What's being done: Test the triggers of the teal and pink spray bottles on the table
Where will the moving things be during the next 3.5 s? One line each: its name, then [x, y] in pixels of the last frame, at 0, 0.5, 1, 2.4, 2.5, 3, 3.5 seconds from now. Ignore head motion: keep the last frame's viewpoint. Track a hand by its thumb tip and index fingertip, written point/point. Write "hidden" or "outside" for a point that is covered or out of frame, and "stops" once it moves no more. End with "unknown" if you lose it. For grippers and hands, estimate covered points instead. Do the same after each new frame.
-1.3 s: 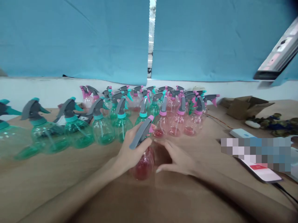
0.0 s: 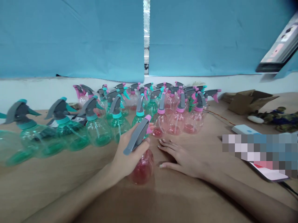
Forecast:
left hand: [148, 138]/[152, 129] [148, 138]/[149, 135] [148, 138]/[147, 139] [147, 142]/[148, 144] [147, 141]/[148, 142] [148, 139]/[149, 138] [148, 139]/[147, 140]

